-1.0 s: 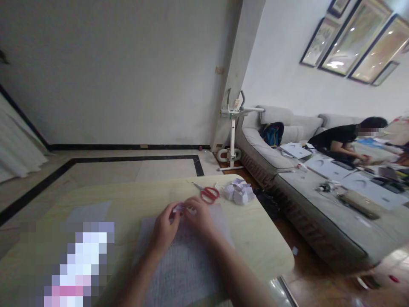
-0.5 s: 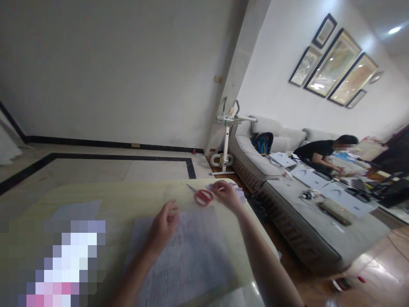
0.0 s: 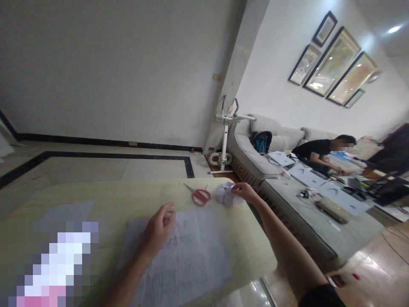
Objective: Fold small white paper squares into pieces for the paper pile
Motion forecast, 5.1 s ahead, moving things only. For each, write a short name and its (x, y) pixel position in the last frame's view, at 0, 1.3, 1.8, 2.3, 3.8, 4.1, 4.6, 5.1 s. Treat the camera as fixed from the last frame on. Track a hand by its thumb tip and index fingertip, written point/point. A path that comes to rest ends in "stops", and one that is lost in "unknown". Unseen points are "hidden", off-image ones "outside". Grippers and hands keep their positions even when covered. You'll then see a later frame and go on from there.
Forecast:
folded white paper piece: hidden (231, 213) (167, 212) (168, 208) (175, 208) stops
left hand: (173, 214)/(173, 205) (174, 213)/(177, 210) (162, 204)/(167, 200) (163, 204)/(166, 200) (174, 210)/(173, 203) (173, 210)/(171, 202) (176, 211)/(172, 204) (176, 215)/(172, 203)
right hand: (232, 192)/(232, 192) (229, 217)/(228, 219) (171, 218)/(168, 219) unknown

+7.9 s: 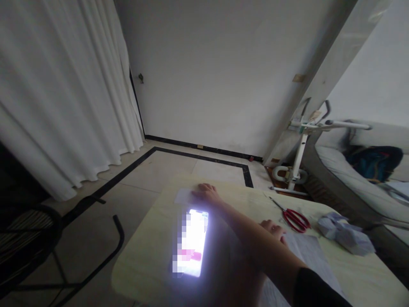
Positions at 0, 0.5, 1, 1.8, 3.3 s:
small white paper square: (186, 196) (185, 195) (240, 179) (281, 221) (280, 221)
right hand: (193, 202)/(192, 193) (191, 199)/(192, 193) (242, 190)/(240, 183) (276, 220)/(276, 224) (281, 218)/(280, 222)

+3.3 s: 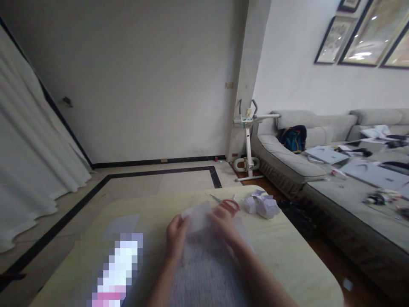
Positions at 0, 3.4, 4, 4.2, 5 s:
small white paper square: (198, 217) (265, 289) (203, 214) (201, 216) (201, 219)
left hand: (191, 216)/(191, 216) outside/(195, 290) (195, 207)/(195, 215) (192, 206)/(192, 215) (196, 212)/(196, 214)
right hand: (209, 213)/(210, 217) (262, 262)/(261, 272) (212, 207)/(213, 215) (210, 206)/(212, 217) (212, 210)/(208, 211)

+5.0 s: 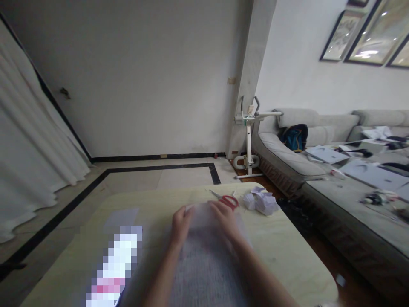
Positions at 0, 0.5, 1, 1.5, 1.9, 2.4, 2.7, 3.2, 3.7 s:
left hand: (195, 208)/(196, 210) (196, 207)/(199, 210) (196, 207)/(197, 208) (198, 208)/(201, 207) (201, 209)/(201, 209) (203, 211)/(204, 208) (210, 215)/(209, 210) (205, 211)/(205, 208) (202, 210)/(203, 211)

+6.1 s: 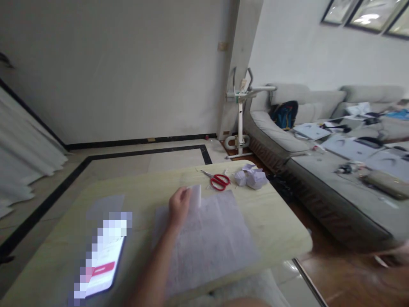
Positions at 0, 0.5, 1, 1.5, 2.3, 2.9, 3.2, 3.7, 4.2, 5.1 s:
small white paper square: (195, 197) (196, 196) (197, 196) (197, 197) (198, 199) (198, 198) (197, 198) (197, 199) (198, 199) (203, 191)

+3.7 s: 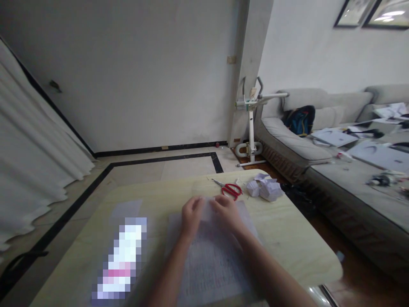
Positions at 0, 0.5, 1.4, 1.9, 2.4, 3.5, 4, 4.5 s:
small white paper square: (207, 209) (207, 209) (213, 202) (211, 206) (211, 204) (207, 212) stops
left hand: (204, 199)/(205, 201) (204, 199)/(206, 201) (201, 260)/(200, 240) unknown
right hand: (211, 201)/(212, 206) (212, 202)/(212, 205) (219, 196)/(219, 200) (217, 197)/(219, 202) (217, 197)/(218, 202) (211, 202)/(214, 211) stops

